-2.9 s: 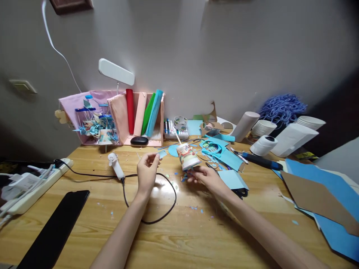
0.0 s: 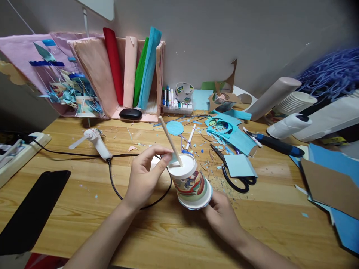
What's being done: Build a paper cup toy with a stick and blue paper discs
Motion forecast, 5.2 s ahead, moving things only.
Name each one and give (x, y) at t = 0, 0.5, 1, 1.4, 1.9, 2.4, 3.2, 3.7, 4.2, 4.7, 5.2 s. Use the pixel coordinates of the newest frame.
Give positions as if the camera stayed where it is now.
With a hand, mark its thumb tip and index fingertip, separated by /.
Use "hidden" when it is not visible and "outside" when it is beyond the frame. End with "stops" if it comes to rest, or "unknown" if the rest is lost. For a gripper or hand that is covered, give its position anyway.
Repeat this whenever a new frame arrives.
small light blue paper strip: (174, 158) (173, 159) (173, 155) (170, 157) (170, 157) (169, 158) (169, 154) (172, 153) stops
patterned paper cup with wooden stick and blue disc: (189, 181) (189, 181) (190, 177) (193, 176) (195, 175) (195, 172) (193, 169) stops
right hand: (199, 196)/(194, 205) (199, 195)/(192, 200) (201, 193)/(196, 199) (209, 187)/(207, 199) (210, 185)/(210, 196) (212, 182)/(214, 193) (209, 181)/(206, 192) (211, 179)/(210, 192) (213, 181)/(214, 193) (213, 181)/(209, 187) (212, 182)/(206, 182)

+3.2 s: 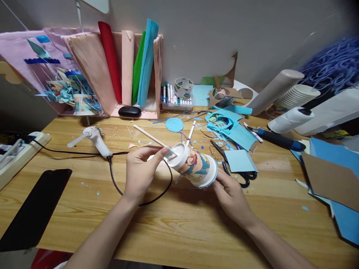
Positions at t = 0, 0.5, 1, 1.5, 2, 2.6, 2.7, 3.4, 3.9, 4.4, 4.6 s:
right hand: (209, 177)/(206, 188) (211, 175)/(210, 188) (213, 176)/(215, 188) (213, 177)/(209, 182) (212, 177)/(206, 177) (208, 176)/(206, 183) (210, 177)/(208, 184) (212, 179)/(209, 186) (212, 179)/(213, 186) (216, 175)/(216, 181) (215, 175)/(213, 180)

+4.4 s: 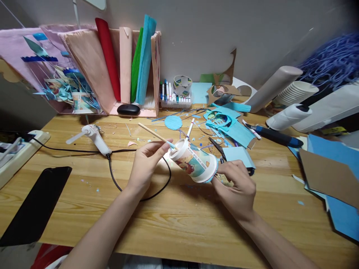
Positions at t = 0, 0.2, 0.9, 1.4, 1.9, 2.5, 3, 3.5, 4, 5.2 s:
white hot glue gun: (95, 137) (95, 137) (95, 137) (95, 137) (98, 136) (196, 152) (183, 175) (181, 178) (182, 178) (191, 176)
small light blue paper strip: (171, 144) (170, 145) (174, 130) (66, 164) (77, 191) (128, 196) (145, 209) (148, 215) stops
patterned paper cup with wooden stick and blue disc: (194, 161) (194, 161) (188, 154) (77, 201) (24, 235) (101, 201) (119, 208) (124, 211) stops
left hand: (169, 145)/(171, 144) (165, 142)/(170, 145) (197, 172)/(186, 148) (67, 220)/(84, 184) (41, 235)/outside (88, 214)/(100, 187) (105, 219)/(124, 191) (109, 222)/(128, 193) (112, 223)/(129, 195) (113, 223)/(128, 193)
right hand: (214, 171)/(213, 177) (212, 171)/(211, 175) (194, 172)/(199, 176) (134, 177)/(136, 173) (97, 147)/(100, 147) (200, 171)/(198, 173) (195, 193)/(196, 196) (195, 195)/(196, 201) (196, 196)/(198, 200) (205, 195)/(210, 197)

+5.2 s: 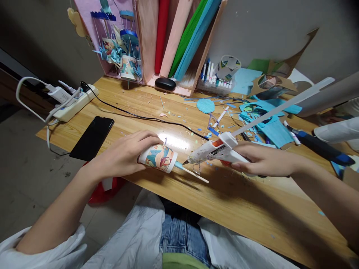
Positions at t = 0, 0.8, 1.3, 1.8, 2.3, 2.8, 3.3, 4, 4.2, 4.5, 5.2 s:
white hot glue gun: (219, 149) (186, 110) (166, 103) (146, 97) stops
small light blue paper strip: (178, 165) (167, 156) (182, 134) (281, 105) (264, 131) (265, 136) (268, 137) (274, 139) (278, 142) (283, 149) (274, 142)
patterned paper cup with wooden stick and blue disc: (159, 157) (139, 151) (148, 135) (241, 115) (237, 134) (237, 139) (239, 143) (247, 153) (251, 156) (251, 161) (247, 152)
left hand: (149, 161)/(163, 145) (128, 156)/(141, 133) (144, 143)/(144, 115) (227, 125)/(240, 97) (226, 141)/(243, 121) (226, 146)/(236, 125) (244, 157)/(235, 137) (252, 159)/(245, 156) (249, 160)/(248, 159) (243, 150)/(246, 168) (247, 165)/(240, 150)
right hand: (230, 165)/(233, 170) (181, 122)/(178, 119) unknown

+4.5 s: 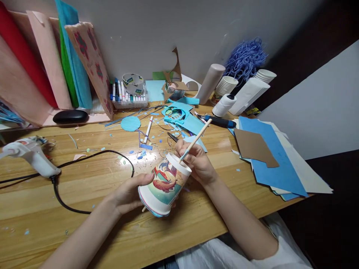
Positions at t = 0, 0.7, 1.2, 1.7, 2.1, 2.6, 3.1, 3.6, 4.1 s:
small light blue paper strip: (183, 156) (181, 148) (182, 149) (183, 150) (183, 151) (182, 153) (183, 153) stops
patterned paper cup with wooden stick and blue disc: (165, 184) (167, 168) (171, 174) (170, 176) (170, 177) (170, 179) (170, 179) stops
left hand: (154, 176)/(172, 185) (171, 183)/(167, 164) (166, 182)/(172, 169) (162, 182)/(174, 174) (162, 184)/(173, 178) (160, 188)/(172, 169) (159, 189)/(172, 169) (160, 188)/(173, 178) (159, 191)/(172, 179)
right hand: (183, 157)/(182, 154) (180, 148)/(180, 147) (181, 148)/(180, 148) (182, 150)/(181, 151) (183, 151)/(181, 152) (184, 153)/(180, 156) (184, 153)/(182, 153) stops

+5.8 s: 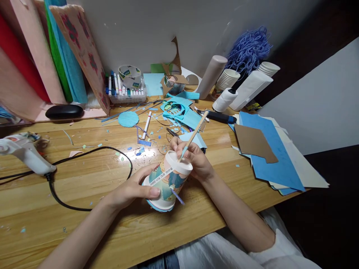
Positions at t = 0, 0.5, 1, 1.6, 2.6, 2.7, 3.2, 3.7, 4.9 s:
small light blue paper strip: (183, 152) (184, 152) (183, 155) (176, 141) (168, 139) (173, 140) (174, 142) (172, 144) hidden
patterned paper cup with wooden stick and blue disc: (169, 180) (169, 179) (169, 180) (163, 164) (157, 160) (159, 163) (160, 164) (162, 167) (93, 115)
left hand: (158, 193)/(172, 172) (159, 189)/(171, 174) (160, 191)/(172, 172) (167, 174)/(161, 161) (165, 170)/(157, 158) (166, 173)/(157, 158) (165, 173)/(157, 156) (166, 178)/(162, 162) (106, 123)/(85, 108)
right hand: (185, 153)/(178, 158) (185, 152)/(182, 153) (184, 153)/(183, 154) (171, 145)/(176, 146) (173, 141)/(176, 141) (169, 144)/(174, 145) (182, 131)/(174, 137) (175, 136)/(172, 147) (135, 119)/(133, 106)

